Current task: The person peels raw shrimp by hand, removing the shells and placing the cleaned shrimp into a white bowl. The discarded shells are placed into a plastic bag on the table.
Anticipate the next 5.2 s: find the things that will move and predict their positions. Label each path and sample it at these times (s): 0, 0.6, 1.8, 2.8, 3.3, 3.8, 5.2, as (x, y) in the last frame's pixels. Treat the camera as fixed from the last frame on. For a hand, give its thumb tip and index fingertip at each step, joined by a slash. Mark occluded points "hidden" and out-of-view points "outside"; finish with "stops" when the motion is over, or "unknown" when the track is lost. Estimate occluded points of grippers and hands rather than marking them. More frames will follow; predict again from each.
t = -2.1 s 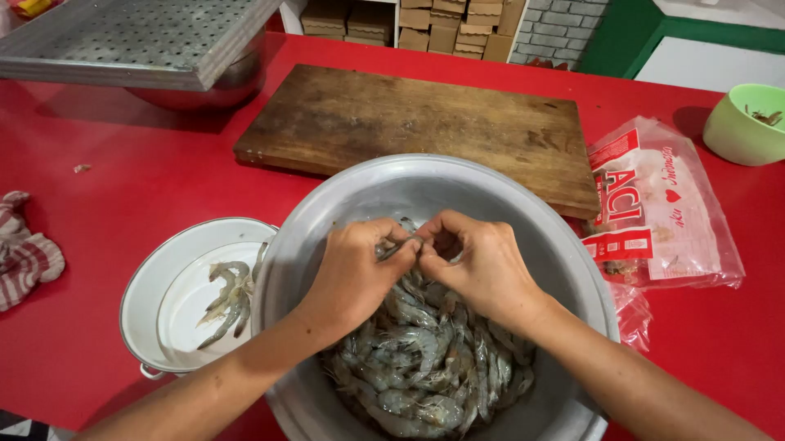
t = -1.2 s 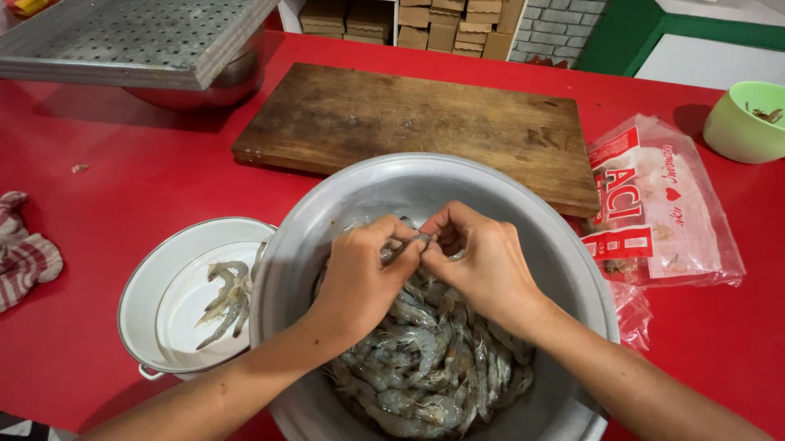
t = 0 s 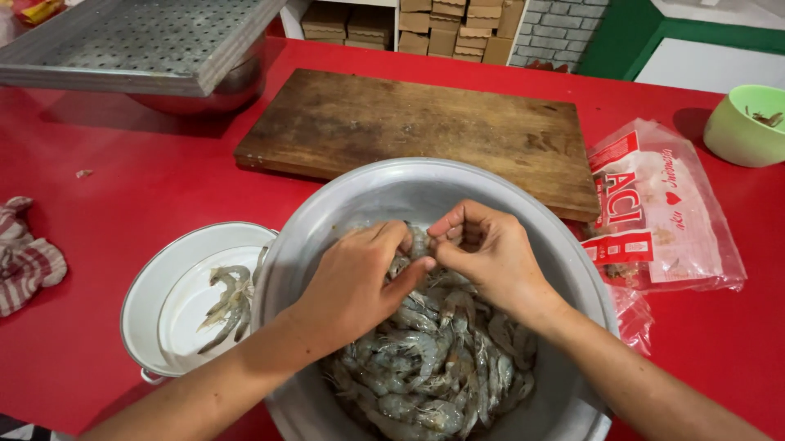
raw grey shrimp: (418, 243) (414, 244) (418, 252) (407, 254) (265, 237) (194, 280) hidden
left hand: (429, 263)/(407, 253) (413, 256)/(409, 268) (410, 245)/(415, 260) (407, 258)/(412, 269) (255, 225)/(273, 217) (175, 283)/(187, 275) (453, 313)/(440, 307)
right hand: (438, 250)/(434, 236) (434, 252)/(430, 240) (414, 275)/(413, 244) (442, 241)/(422, 246) (642, 231)/(621, 227) (644, 272)/(644, 260) (670, 267)/(659, 250)

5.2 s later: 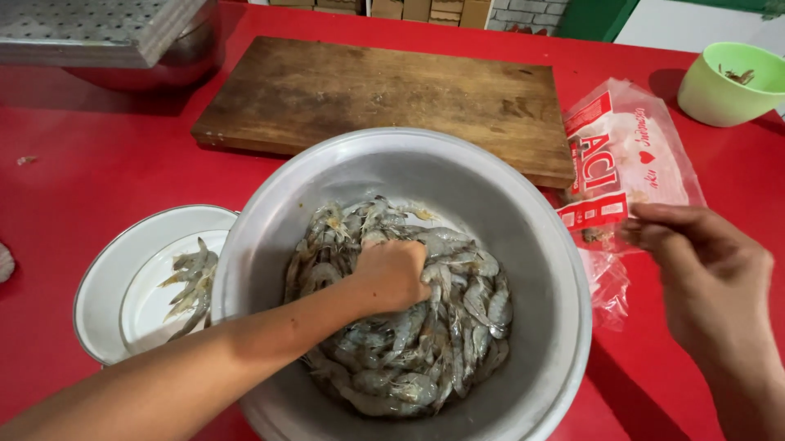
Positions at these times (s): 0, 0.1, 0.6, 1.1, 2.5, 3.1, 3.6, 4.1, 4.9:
raw grey shrimp with orange-tinged head: (435, 274) (439, 274) (406, 242) (410, 231) (411, 227) (403, 235) (401, 234) (407, 246) (401, 238)
left hand: (431, 289)/(417, 284) (428, 281)/(417, 281) (395, 234)/(400, 219) (411, 240)/(409, 237) (409, 229)/(414, 232) (422, 246)/(413, 239) (416, 242)/(413, 232) (422, 257)/(416, 247) (421, 243)/(408, 242)
right hand: (643, 232)/(633, 215) (587, 231)/(569, 214) (412, 240)/(392, 204) (411, 247)/(413, 221) (422, 223)/(423, 218) (422, 242)/(427, 230) (416, 240)/(417, 225) (419, 246)/(428, 236) (418, 247)/(418, 233)

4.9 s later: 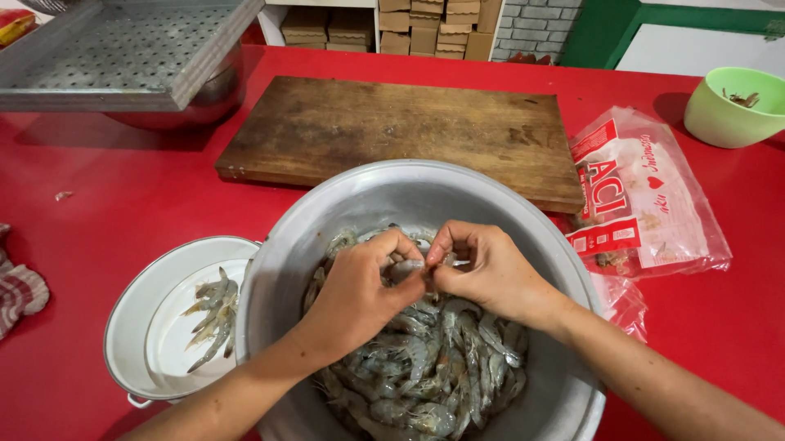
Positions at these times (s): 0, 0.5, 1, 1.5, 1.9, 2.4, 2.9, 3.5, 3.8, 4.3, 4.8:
left hand: (432, 271)/(419, 271) (427, 274)/(417, 273) (421, 263)/(423, 259) (416, 266)/(414, 274) (400, 275)/(414, 264) (403, 280)/(401, 300) (410, 275)/(409, 291) (410, 274)/(411, 279) (410, 277)/(412, 278) (412, 274)/(417, 266) (410, 269)/(418, 263)
right hand: (428, 274)/(429, 260) (428, 274)/(436, 263) (427, 263)/(420, 265) (600, 253)/(574, 251) (643, 270)/(642, 255) (622, 261)/(617, 252) (588, 281)/(590, 258) (412, 282)/(420, 270) (420, 277)/(421, 264) (414, 277)/(411, 263) (426, 261)/(420, 247)

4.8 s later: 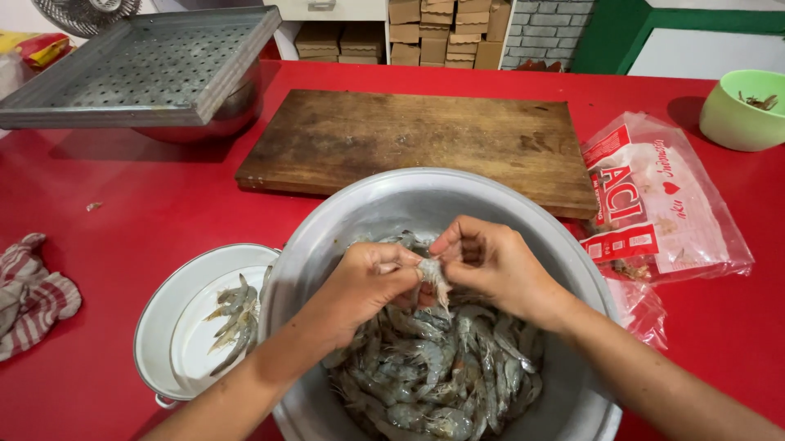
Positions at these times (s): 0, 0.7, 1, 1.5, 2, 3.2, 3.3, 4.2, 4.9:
raw grey shrimp with orange-tinged head: (430, 271) (435, 266) (436, 255) (433, 237) (447, 239) (431, 259) (427, 256) (429, 260) (432, 268)
left hand: (426, 276)/(434, 270) (431, 267)/(438, 263) (426, 259)/(436, 260) (425, 245)/(429, 249) (437, 262)/(441, 262) (430, 260)/(429, 273) (432, 261)/(434, 268) (418, 264)/(418, 276) (422, 264)/(423, 273)
right hand: (442, 268)/(436, 254) (447, 267)/(439, 250) (443, 260)/(441, 244) (434, 251)/(433, 236) (442, 247)/(443, 242) (452, 227)/(444, 217) (453, 227)/(439, 218) (443, 262)/(442, 257) (445, 273)/(436, 272)

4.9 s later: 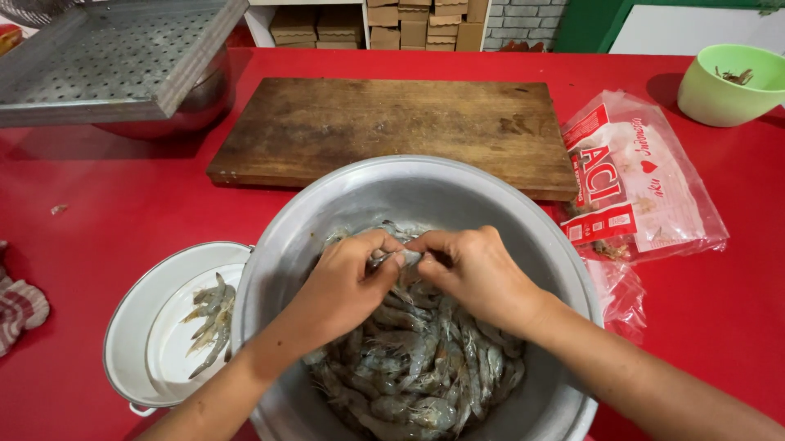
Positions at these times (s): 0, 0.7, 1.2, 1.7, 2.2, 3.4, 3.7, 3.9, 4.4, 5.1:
raw grey shrimp with orange-tinged head: (410, 258) (410, 270) (405, 270) (403, 262) (411, 270) (407, 265) (408, 259) (409, 260) (415, 271) (402, 244)
left hand: (399, 254)/(400, 264) (401, 262)/(393, 283) (397, 252)/(392, 287) (394, 247)/(391, 277) (404, 250)/(404, 275) (398, 241)/(396, 273) (398, 239)/(398, 268) (403, 238)/(404, 267) (412, 249)/(403, 285) (389, 226)/(382, 250)
right hand: (424, 262)/(414, 262) (421, 245)/(414, 255) (407, 271)/(420, 273) (414, 266)/(414, 258) (421, 263)/(419, 249) (417, 258)/(423, 261) (423, 252)/(422, 248) (422, 256)/(420, 246) (423, 265)/(419, 245) (406, 258)/(403, 232)

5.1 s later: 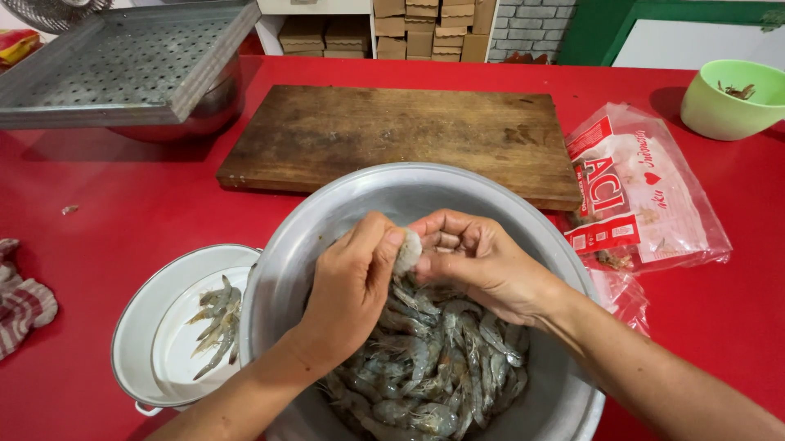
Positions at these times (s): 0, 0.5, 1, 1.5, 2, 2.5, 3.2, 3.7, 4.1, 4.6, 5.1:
raw grey shrimp with orange-tinged head: (408, 250) (418, 246) (428, 239) (432, 274) (415, 252) (403, 275) (410, 279) (190, 251) (197, 276) (204, 302) (204, 302)
left hand: (397, 232)/(389, 256) (394, 233)/(386, 255) (410, 247)/(407, 267) (414, 251)/(412, 292) (403, 232)/(402, 266) (400, 247)/(399, 279) (404, 266)/(393, 305) (173, 231)/(182, 258) (197, 245)/(188, 231) (475, 306)/(500, 297) (472, 301)/(467, 301)
right hand: (412, 264)/(410, 238) (417, 264)/(410, 238) (422, 244)/(424, 246) (435, 222)/(429, 217) (446, 225)/(424, 238) (419, 265)/(417, 255) (659, 278)/(655, 251) (624, 238)/(626, 255) (609, 246)/(612, 259) (664, 260)/(660, 252) (536, 272)/(526, 269)

